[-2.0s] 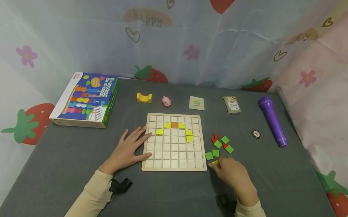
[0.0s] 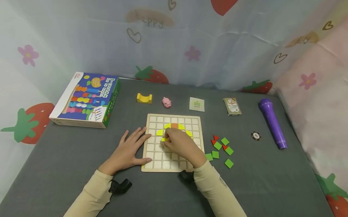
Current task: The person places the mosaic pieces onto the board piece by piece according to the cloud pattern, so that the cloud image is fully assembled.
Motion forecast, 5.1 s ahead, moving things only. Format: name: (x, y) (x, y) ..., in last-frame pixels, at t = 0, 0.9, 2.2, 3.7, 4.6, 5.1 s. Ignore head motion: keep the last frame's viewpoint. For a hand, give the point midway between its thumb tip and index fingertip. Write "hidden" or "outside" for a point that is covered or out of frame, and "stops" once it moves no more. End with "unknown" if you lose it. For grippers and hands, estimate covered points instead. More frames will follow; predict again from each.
green square tile: (229, 151) (229, 151) hidden (223, 141) (179, 133) (168, 133)
right hand: (163, 140) (158, 137) (204, 133) (218, 141) (179, 132) (168, 131)

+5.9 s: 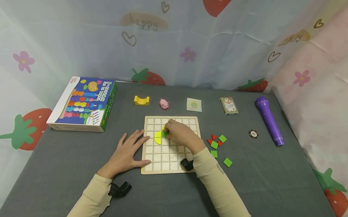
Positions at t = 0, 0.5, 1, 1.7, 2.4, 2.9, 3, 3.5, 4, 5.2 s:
green square tile: (222, 139) (222, 139) (222, 139) (223, 136) (209, 132) (182, 134) (179, 134) (172, 134) stops
right hand: (165, 133) (190, 126) (217, 132) (217, 134) (206, 132) (181, 133) (178, 133) (171, 134) (171, 134) (211, 143)

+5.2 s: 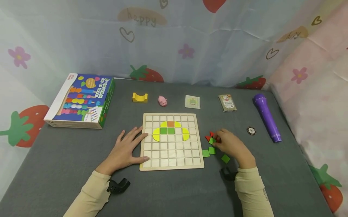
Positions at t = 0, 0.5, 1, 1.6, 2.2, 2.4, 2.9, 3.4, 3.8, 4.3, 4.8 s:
green square tile: (212, 141) (216, 145) (214, 142) (184, 131) (178, 131) stops
green square tile: (212, 151) (212, 151) (212, 151) (212, 151) (212, 151) (212, 151) (212, 151) (212, 151) (212, 152) (212, 149) (194, 139)
right hand: (209, 140) (213, 144) (210, 141) (184, 131) (177, 131) (178, 130) (183, 129) (206, 145) (209, 150) (208, 147) (192, 139)

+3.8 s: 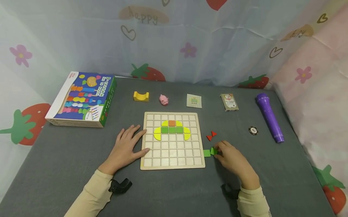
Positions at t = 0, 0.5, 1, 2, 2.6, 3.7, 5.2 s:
green square tile: (214, 151) (213, 148) (195, 138) (165, 137) stops
green square tile: (207, 153) (207, 153) (207, 153) hidden hidden (207, 152) (185, 141)
right hand: (210, 150) (209, 147) (193, 138) (166, 136) (165, 137) (203, 150) (183, 141)

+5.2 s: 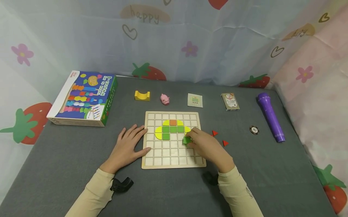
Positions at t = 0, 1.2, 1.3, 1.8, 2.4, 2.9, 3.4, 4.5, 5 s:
green square tile: (186, 140) (173, 136) stops
green square tile: (228, 158) (228, 158) (228, 158) (228, 157) (228, 157) (226, 154) (211, 143) (181, 137) (181, 136)
right hand: (184, 141) (173, 136) (173, 136) (194, 136) (220, 153) (221, 152) (208, 143) (180, 136) (179, 137)

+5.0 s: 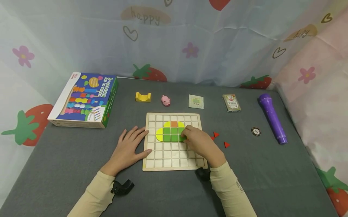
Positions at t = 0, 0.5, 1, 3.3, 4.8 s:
red triangle tile: (216, 135) (216, 135) (216, 135) (183, 146) (183, 147)
right hand: (180, 139) (197, 134) (211, 135) (181, 145) (221, 144)

